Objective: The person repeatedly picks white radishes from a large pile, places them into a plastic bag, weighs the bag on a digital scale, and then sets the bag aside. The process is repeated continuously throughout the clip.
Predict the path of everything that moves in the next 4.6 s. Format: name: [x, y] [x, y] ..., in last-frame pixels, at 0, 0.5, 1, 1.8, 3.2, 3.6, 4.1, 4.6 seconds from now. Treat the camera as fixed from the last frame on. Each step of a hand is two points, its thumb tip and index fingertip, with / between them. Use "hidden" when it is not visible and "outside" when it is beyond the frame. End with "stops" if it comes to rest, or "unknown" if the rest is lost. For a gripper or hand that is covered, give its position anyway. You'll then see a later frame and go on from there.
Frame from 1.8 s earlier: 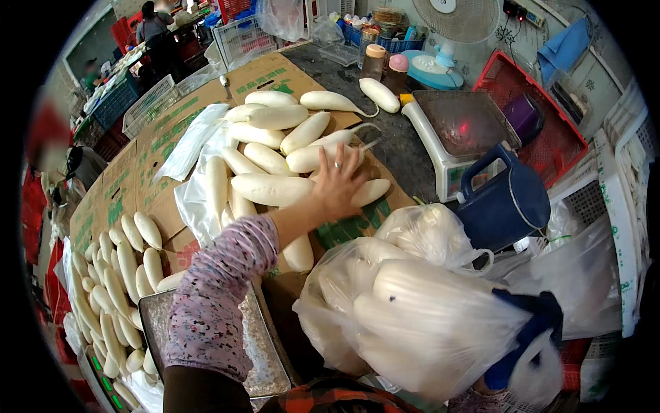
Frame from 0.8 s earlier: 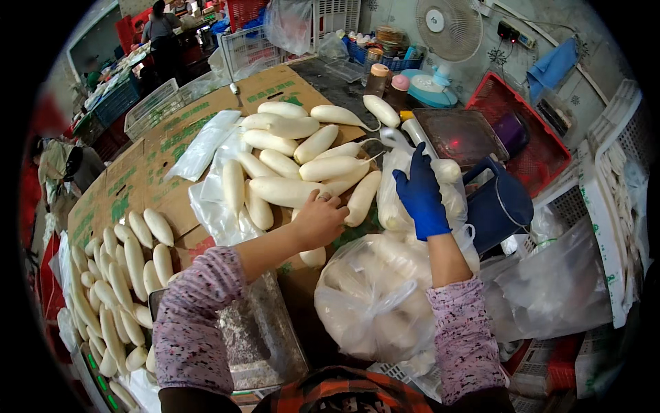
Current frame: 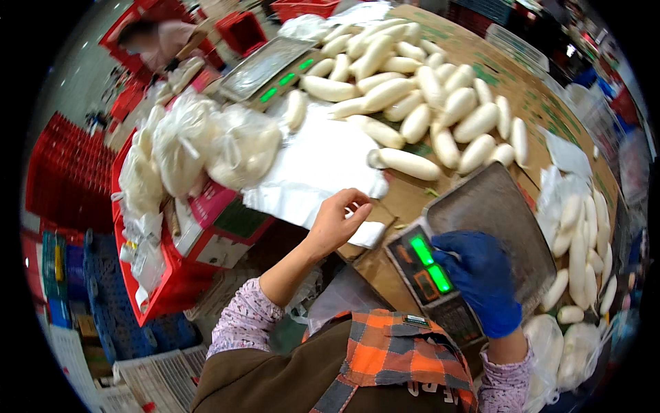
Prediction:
tied bag of white radishes: [141, 173] [141, 173] [141, 173] [114, 163] [142, 136] [142, 136] [142, 136] hidden
clear plastic bag: hidden hidden hidden hidden [323, 167] [305, 170] [394, 176] [521, 284]
left hand: [367, 206]/[365, 201] [280, 197]/[280, 193] [172, 171]/[159, 170] [92, 148]/[98, 158] [317, 175]/[325, 180] [272, 162]/[276, 164] [360, 210]/[360, 184] [460, 233]/[461, 231]
right hand: [442, 256]/[441, 241] [334, 183]/[337, 169] [383, 190]/[383, 182] [380, 200]/[375, 198] [332, 190]/[342, 173] [336, 177]/[332, 174] [405, 210]/[412, 201] [549, 318]/[557, 323]

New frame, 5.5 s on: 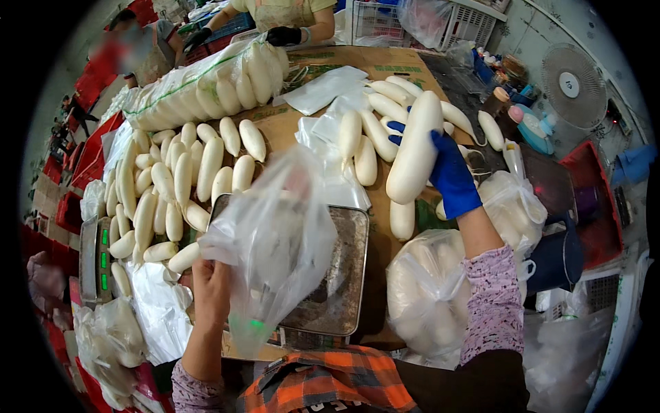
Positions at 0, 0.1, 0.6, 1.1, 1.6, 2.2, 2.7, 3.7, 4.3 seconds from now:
clear plastic bag: [276, 243] [270, 245] [268, 259] [275, 245] [282, 238] [281, 237] [283, 233] [271, 249] [285, 235]
white radish: [415, 147] [433, 156] [255, 235] [288, 250] stops
white radish: hidden hidden [415, 108] [415, 108] [415, 108] [417, 102] [428, 100] [277, 212] [274, 219]
white radish: [438, 163] [438, 163] [438, 163] [438, 163] [435, 153] [424, 194] stops
left hand: [228, 254]/[235, 251] [233, 247]/[241, 244] [219, 248]/[224, 233] [184, 248]/[188, 241] [183, 249]/[199, 223] [198, 265]/[191, 236] [211, 254]/[204, 226] [194, 223]/[187, 185] [188, 240]/[195, 235]
right hand: [430, 136]/[412, 116] [462, 126]/[423, 111] [252, 273]/[254, 192] [298, 225]/[293, 202] [432, 156]/[429, 157] [416, 135]/[429, 99] [437, 104]/[434, 85] [299, 223]/[283, 203] [391, 119]/[408, 112]

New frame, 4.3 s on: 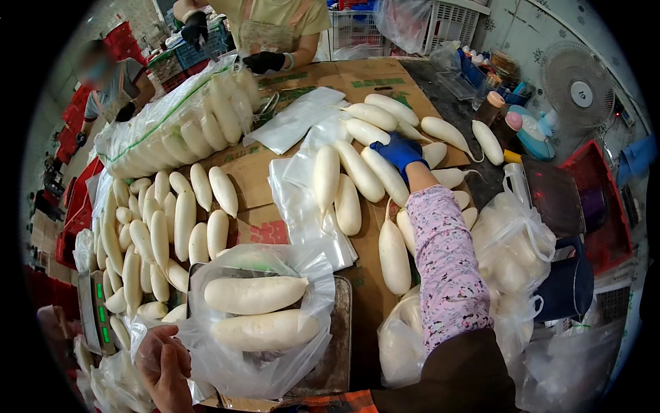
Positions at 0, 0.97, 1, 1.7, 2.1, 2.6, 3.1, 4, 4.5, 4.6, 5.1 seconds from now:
clear plastic bag: [260, 318] [210, 378] [207, 379] [218, 376] [252, 357] [245, 339] [231, 362] [212, 380] [198, 381] [200, 384] [237, 370]
white radish: [371, 134] [262, 338] [258, 340] [233, 329] stops
white radish: [359, 170] [359, 170] [359, 170] [359, 170] [359, 170] [364, 162] [372, 177] [263, 372] stops
white radish: [326, 178] [326, 178] [326, 178] [326, 178] [326, 178] [326, 178] [326, 178] [314, 184] [331, 157] [299, 193] [244, 364]
left hand: [163, 339]/[169, 329] [168, 382]/[142, 320] [167, 383]/[140, 320] outside/[114, 364] [160, 406]/[123, 335] [163, 396]/[126, 335] [158, 403]/[130, 338] outside/[130, 338] [151, 400]/[125, 336] [153, 398]/[129, 332] outside/[125, 343]
right hand: [372, 147]/[391, 134] [308, 336]/[300, 295] [298, 341]/[291, 298] [313, 363]/[277, 296] [353, 247]/[351, 249] [369, 173]/[378, 149] [399, 166]/[359, 173] [301, 206]/[304, 166] [346, 172]/[340, 144] [344, 227]/[313, 167] [261, 348]/[238, 335]

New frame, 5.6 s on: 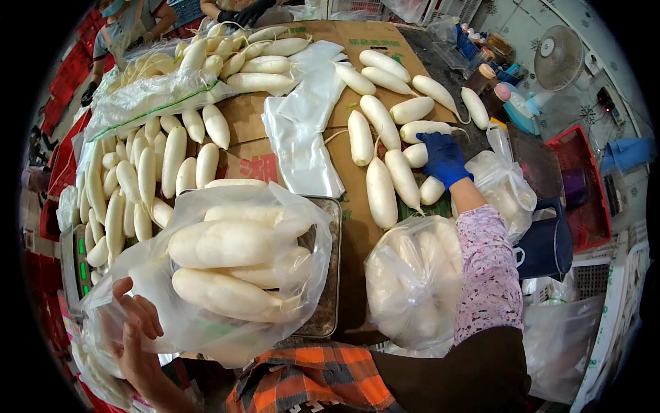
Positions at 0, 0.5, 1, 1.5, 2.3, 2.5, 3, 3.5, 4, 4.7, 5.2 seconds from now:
clear plastic bag: [237, 271] [195, 309] [175, 348] [163, 337] [204, 309] [218, 295] [238, 266] [234, 268] [233, 268] [202, 266] [172, 310]
white radish: [421, 155] [400, 149] [166, 282] hidden hidden hidden hidden hidden hidden hidden hidden
white radish: [355, 80] [355, 80] [355, 80] [355, 80] [355, 80] [355, 80] [355, 80] [355, 80] [355, 80] [356, 72] [211, 240]
left hand: [128, 321]/[125, 276] [142, 325]/[129, 275] [137, 330]/[116, 267] [127, 329]/[125, 280] [192, 316]/[172, 275] [188, 311]/[167, 265] [167, 298]/[149, 274] [171, 310]/[165, 290] [167, 309]/[150, 286] [139, 321]/[132, 287] [137, 293]/[117, 220]
right hand: [428, 164]/[421, 138] [401, 164]/[402, 104] [199, 278]/[169, 235] [345, 272]/[331, 208] [434, 160]/[435, 156] [416, 178]/[421, 168] [365, 171]/[380, 142] [367, 178]/[379, 156] [384, 133]/[396, 123] [358, 84]/[366, 85] [245, 255]/[241, 201]

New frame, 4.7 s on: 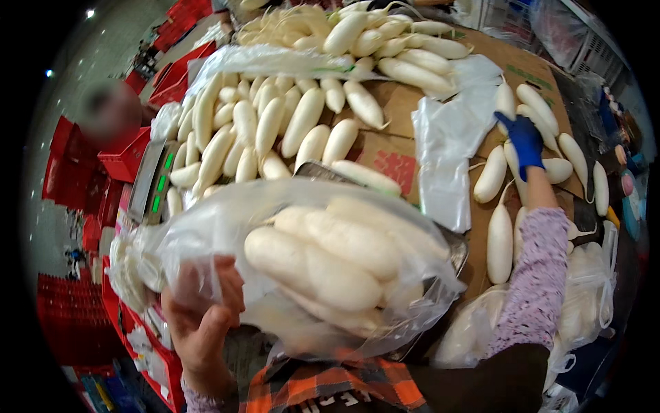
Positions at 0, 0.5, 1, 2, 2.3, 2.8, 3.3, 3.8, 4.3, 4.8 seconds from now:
clear plastic bag: [320, 268] [294, 309] [316, 275] [327, 265] [283, 290] [229, 327] [251, 345] [325, 273] [278, 305] [305, 291]
white radish: [504, 105] [358, 263] [291, 224] [291, 224] [291, 224] [291, 224] hidden hidden hidden hidden
left hand: [224, 307]/[221, 256] [239, 285]/[233, 190] [203, 285]/[223, 231] [257, 265]/[256, 222] [159, 220]/[183, 230] [86, 207]/[100, 155] [266, 331]/[242, 251] [251, 265]/[253, 281] [324, 324]/[334, 238] [224, 319]/[236, 325]
right hand: [503, 118]/[509, 120] [396, 297]/[397, 224] [411, 225]/[416, 203] [445, 213]/[446, 177] [535, 253]/[541, 222] [468, 404]/[438, 394] [300, 402]/[338, 377] [459, 222]/[462, 203] [308, 331]/[310, 271] [312, 279]/[295, 223]

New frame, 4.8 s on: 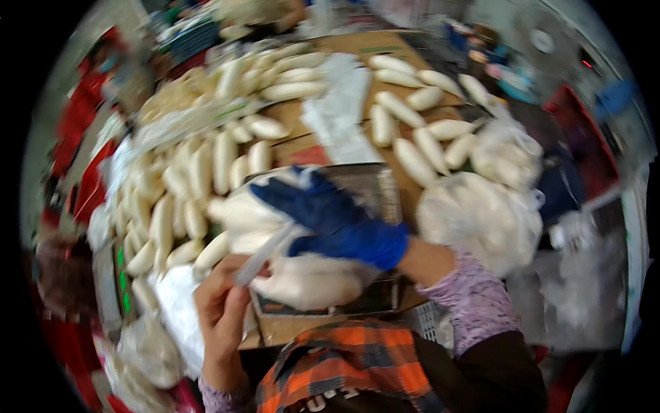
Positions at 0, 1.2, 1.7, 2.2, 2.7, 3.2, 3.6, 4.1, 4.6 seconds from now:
tied bag of white radishes: [124, 382] [124, 382] [124, 382] [124, 382] [124, 382] [115, 396] stops
tied bag of white radishes: [151, 351] [151, 351] [151, 351] [151, 351] [141, 365] [117, 365] [111, 362] stops
clear plastic bag: [294, 248] [469, 211] [459, 243] stops
clear plastic bag: hidden hidden hidden [201, 316] [201, 315] [197, 324] [185, 330] [169, 354] [188, 337]
left hand: [244, 285]/[255, 293] [274, 290]/[272, 281] [239, 348]/[240, 342] [195, 363]/[181, 357] [179, 348]/[169, 336] [144, 383]/[139, 374] [186, 330]/[195, 326] [144, 360]/[152, 359] [167, 349]/[156, 342]
right hand: [294, 243]/[262, 192] [523, 183]/[527, 162] [223, 323]/[213, 316] [192, 309]/[192, 307] [205, 311]/[201, 306] [205, 314]/[203, 308] [197, 336]/[186, 331] [185, 324]/[186, 319] [202, 331]/[205, 331]

